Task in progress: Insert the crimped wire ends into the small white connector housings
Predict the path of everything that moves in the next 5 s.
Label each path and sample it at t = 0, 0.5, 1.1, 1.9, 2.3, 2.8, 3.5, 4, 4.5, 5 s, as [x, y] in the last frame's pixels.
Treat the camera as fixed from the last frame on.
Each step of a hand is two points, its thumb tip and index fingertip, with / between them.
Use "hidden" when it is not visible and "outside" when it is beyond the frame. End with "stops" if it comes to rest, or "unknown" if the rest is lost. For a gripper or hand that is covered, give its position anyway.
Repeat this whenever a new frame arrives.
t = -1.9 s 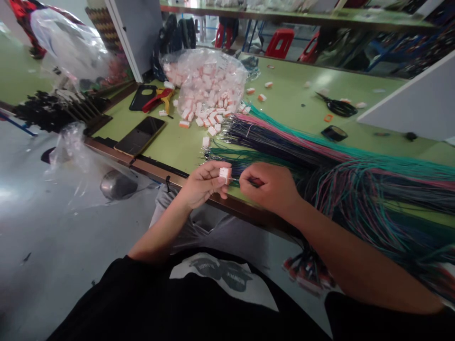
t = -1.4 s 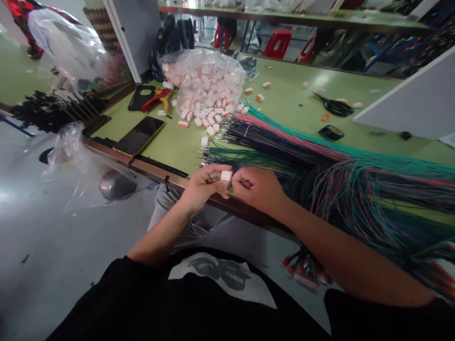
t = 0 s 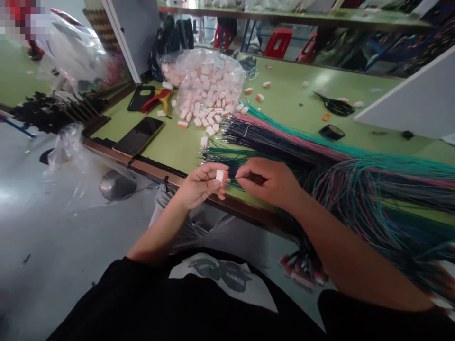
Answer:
black crimped wire: hidden hidden hidden hidden hidden [272, 141] [233, 173] [234, 174] stops
left hand: [224, 182]/[226, 169] [224, 180]/[226, 167] [228, 180]/[228, 168] [225, 183]/[228, 170] [225, 180]/[228, 167] [225, 180]/[228, 168] [227, 176]/[228, 165] [227, 175]/[228, 164] [231, 179]/[230, 166] [233, 180]/[229, 167]
right hand: [239, 176]/[237, 181] [241, 179]/[240, 186] [239, 179]/[239, 187] [259, 159]/[254, 167] [267, 149]/[262, 153] [273, 142]/[268, 144] [238, 171]/[236, 177] [241, 175]/[243, 181] [238, 176]/[241, 182] [236, 175]/[236, 180]

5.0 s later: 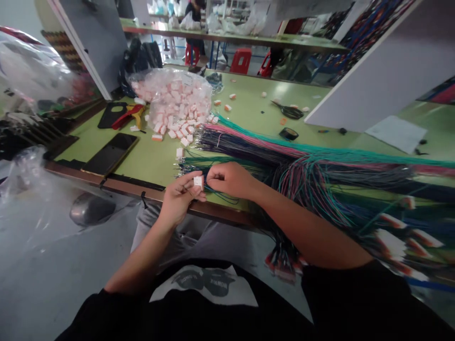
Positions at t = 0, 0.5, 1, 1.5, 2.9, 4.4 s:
right hand: [209, 180]/[210, 186] [236, 145]/[234, 148] [245, 146]/[240, 149] [247, 142]/[243, 144] unknown

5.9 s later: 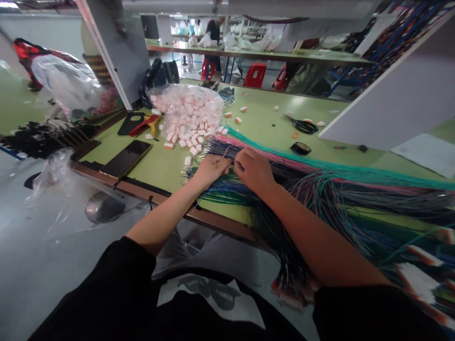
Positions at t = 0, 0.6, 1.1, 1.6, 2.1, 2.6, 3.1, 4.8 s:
small white connector housing: hidden hidden [217, 165] [217, 168] [215, 170] [217, 175] [216, 180] [213, 178]
dark crimped wire: [232, 163] [235, 166] [228, 170] [226, 173] [224, 175] [223, 178] hidden hidden
left hand: [227, 160]/[225, 172] [220, 153]/[220, 163] [221, 169]/[221, 158] [222, 170]/[221, 163] [222, 171]/[219, 166] [224, 177]/[220, 170] [223, 184]/[220, 176] [219, 181]/[217, 175]
right hand: [236, 162]/[233, 166] [246, 158]/[245, 161] [234, 171]/[234, 176] [231, 173]/[232, 180] [229, 174]/[230, 182] [226, 179]/[227, 184] [249, 155]/[248, 162] [298, 132]/[292, 138]

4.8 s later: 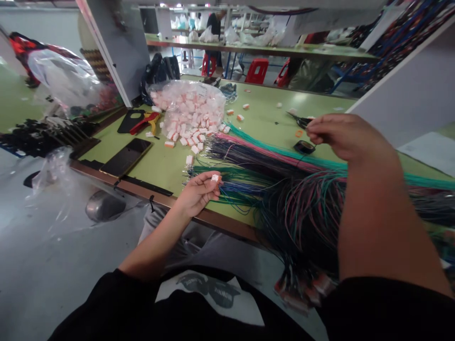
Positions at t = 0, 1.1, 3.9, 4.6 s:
gray crimped wire: [306, 128] [225, 179] hidden hidden
right hand: [303, 130]/[296, 136] [232, 179]/[231, 184] unknown

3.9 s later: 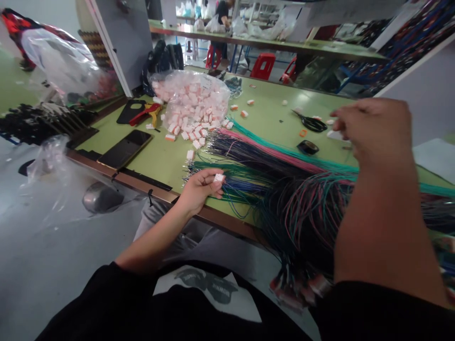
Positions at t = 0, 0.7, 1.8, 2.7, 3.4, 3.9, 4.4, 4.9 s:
pink crimped wire: hidden hidden hidden hidden [271, 144] [251, 166] [233, 178] [231, 179]

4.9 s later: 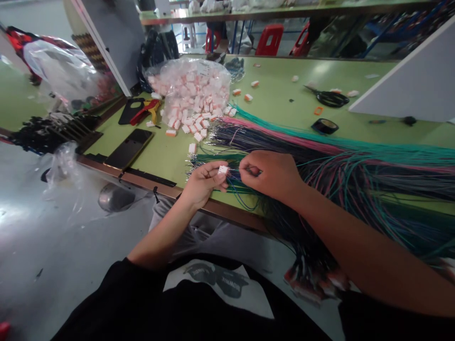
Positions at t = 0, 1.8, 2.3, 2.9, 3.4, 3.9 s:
teal crimped wire: hidden [320, 115] [375, 78] [291, 129] [237, 167] [232, 169]
right hand: [243, 168]/[240, 173] [327, 107]/[326, 110] [361, 85]/[351, 91] [294, 129]/[285, 132] [241, 165]/[240, 169] [239, 167]/[240, 175]

